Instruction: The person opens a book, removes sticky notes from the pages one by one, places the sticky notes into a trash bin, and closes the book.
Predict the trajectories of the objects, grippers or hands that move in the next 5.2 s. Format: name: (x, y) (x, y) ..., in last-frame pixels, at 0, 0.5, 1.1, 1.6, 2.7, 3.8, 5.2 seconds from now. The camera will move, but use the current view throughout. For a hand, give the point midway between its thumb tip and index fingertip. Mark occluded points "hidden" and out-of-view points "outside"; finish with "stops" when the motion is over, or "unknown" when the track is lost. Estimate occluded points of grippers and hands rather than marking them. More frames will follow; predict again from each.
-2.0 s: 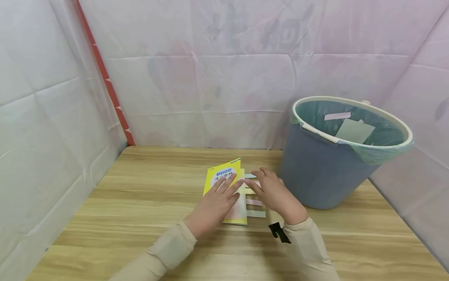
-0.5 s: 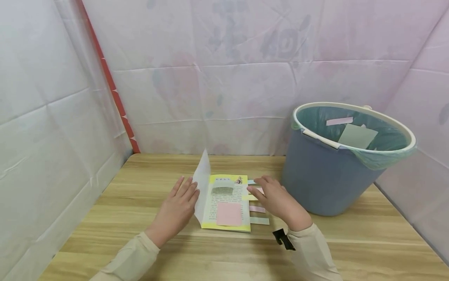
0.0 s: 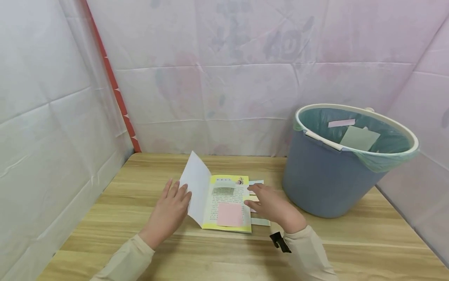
yellow paperback book: (217, 201) (211, 202) (208, 202) stops
left hand: (192, 203) (188, 205) (194, 218) (198, 220) (210, 223) stops
right hand: (255, 199) (248, 208) (246, 228) (246, 228) (238, 197) (233, 191) (243, 185)

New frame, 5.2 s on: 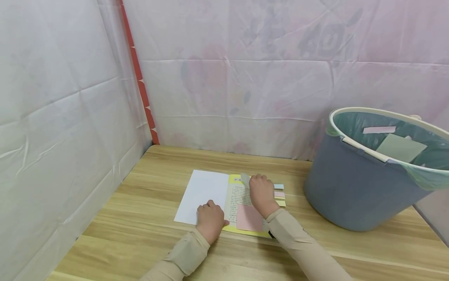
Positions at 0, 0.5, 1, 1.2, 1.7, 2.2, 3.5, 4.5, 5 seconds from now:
green square sticky note: (246, 180) (250, 179) (253, 178) (255, 177) (259, 174) (261, 173) hidden (374, 123) (372, 134)
right hand: (263, 188) (267, 189) (270, 187) (272, 186) (276, 184) (279, 180) (318, 140) (399, 130) (400, 134)

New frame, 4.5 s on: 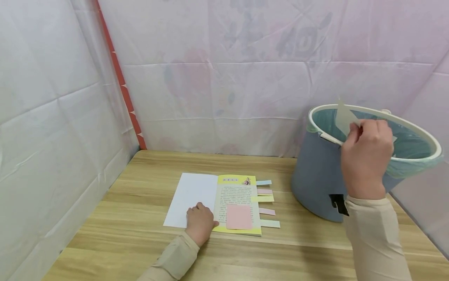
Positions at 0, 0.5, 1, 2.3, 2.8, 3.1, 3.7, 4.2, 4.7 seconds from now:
green square sticky note: (347, 119) (346, 130) (343, 133) stops
right hand: (368, 125) (369, 128) (371, 129) (318, 141) (299, 155) (290, 161) (274, 175) (260, 187) (253, 204)

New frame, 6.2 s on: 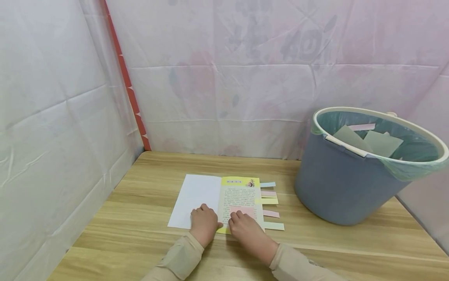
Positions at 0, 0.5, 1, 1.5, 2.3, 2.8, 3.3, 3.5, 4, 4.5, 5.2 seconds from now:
pink square sticky note: (243, 213) (243, 213) (243, 213) (243, 213) (237, 210) (237, 210) (240, 208) (242, 207) (245, 205) (249, 204) (252, 202)
right hand: (244, 228) (244, 226) (245, 229) (245, 230) (252, 222) (256, 216) (260, 212) (262, 211) (266, 210) (270, 206) (272, 202)

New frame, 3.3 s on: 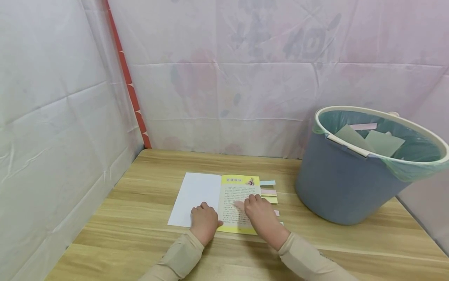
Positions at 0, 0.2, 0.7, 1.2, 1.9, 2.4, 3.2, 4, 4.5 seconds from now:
pink square sticky note: (240, 206) (242, 206) (245, 204) (249, 202) (252, 200) (256, 196) (279, 168) (344, 133) (348, 139)
right hand: (260, 211) (262, 210) (266, 209) (270, 205) (273, 200) (275, 199) (296, 175) (372, 141) (381, 137)

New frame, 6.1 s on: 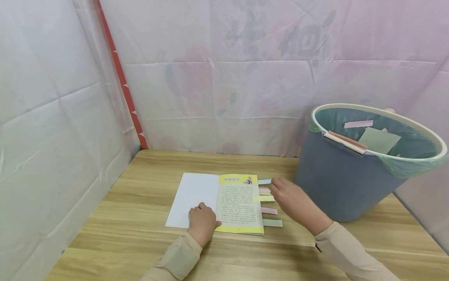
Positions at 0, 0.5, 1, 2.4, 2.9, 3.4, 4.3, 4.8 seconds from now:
yellow sticky tab strip: (265, 198) (259, 198) (258, 198) (258, 195) hidden hidden hidden (346, 137)
right hand: (283, 193) (274, 202) (273, 201) (275, 195) (281, 190) (284, 177) (356, 138) (373, 139)

